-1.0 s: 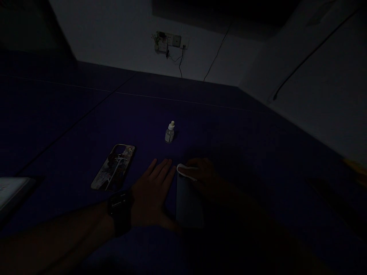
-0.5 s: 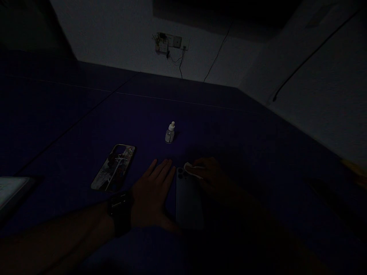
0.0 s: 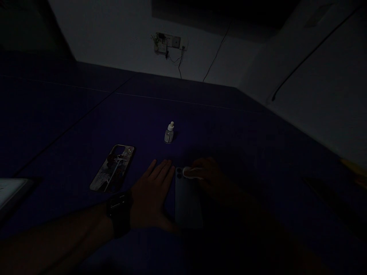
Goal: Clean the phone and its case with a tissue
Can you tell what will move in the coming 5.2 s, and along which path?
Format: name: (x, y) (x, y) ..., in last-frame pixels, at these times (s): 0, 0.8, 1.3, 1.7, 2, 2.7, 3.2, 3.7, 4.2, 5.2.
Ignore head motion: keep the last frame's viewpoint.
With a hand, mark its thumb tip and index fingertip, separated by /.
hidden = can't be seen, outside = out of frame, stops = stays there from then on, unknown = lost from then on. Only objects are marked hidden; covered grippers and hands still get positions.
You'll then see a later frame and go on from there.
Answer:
white folded tissue: (190, 173) (185, 174) (196, 169) (187, 172) (188, 171) (184, 173) (188, 176) (187, 176) (182, 176) (183, 177)
right hand: (197, 179)/(182, 174) (193, 178)/(176, 171) (203, 173)/(189, 169) (195, 181)/(179, 171) (196, 179)/(181, 170) (194, 181)/(179, 174) (197, 178)/(184, 179) (197, 183)/(182, 178) (191, 185)/(176, 177) (192, 189)/(176, 179)

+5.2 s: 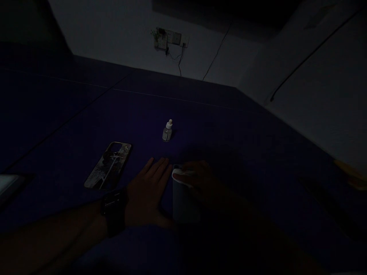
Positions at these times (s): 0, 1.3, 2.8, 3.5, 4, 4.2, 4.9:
white folded tissue: (180, 176) (183, 188) (184, 179) (185, 193) (180, 179) (180, 192) (182, 192)
right hand: (189, 188)/(173, 178) (192, 193)/(180, 187) (191, 183)/(179, 179) (191, 195)/(179, 192) (188, 185)/(176, 178) (186, 196)/(174, 192) (190, 197)/(178, 192)

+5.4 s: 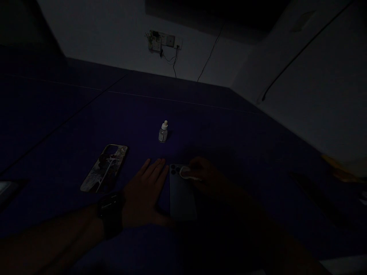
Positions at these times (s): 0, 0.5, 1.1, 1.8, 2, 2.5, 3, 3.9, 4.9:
white folded tissue: (187, 173) (190, 167) (189, 168) (189, 168) (186, 172) (188, 171) (181, 180) (191, 187) (188, 173)
right hand: (194, 179)/(181, 174) (194, 174)/(181, 166) (191, 173)/(182, 165) (193, 173)/(182, 168) (192, 177)/(181, 172) (193, 178)/(180, 173) (186, 186)/(175, 180) (194, 189)/(183, 188) (196, 177)/(182, 173)

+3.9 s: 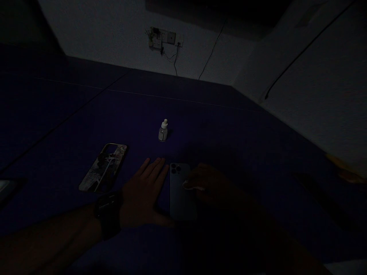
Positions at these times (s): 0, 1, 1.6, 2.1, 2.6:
white folded tissue: (191, 186) (188, 172) (196, 194) (187, 177) (193, 180)
blue smartphone: (182, 192) (181, 189) (182, 189) (182, 184) (181, 184)
left hand: (176, 232)/(170, 168) (176, 227)/(171, 168) (177, 226)/(169, 168) (178, 218)/(170, 167) (178, 216)/(170, 167)
right hand: (194, 189)/(182, 188) (196, 177)/(182, 173) (199, 196)/(188, 198) (192, 182)/(179, 178) (197, 185)/(183, 183)

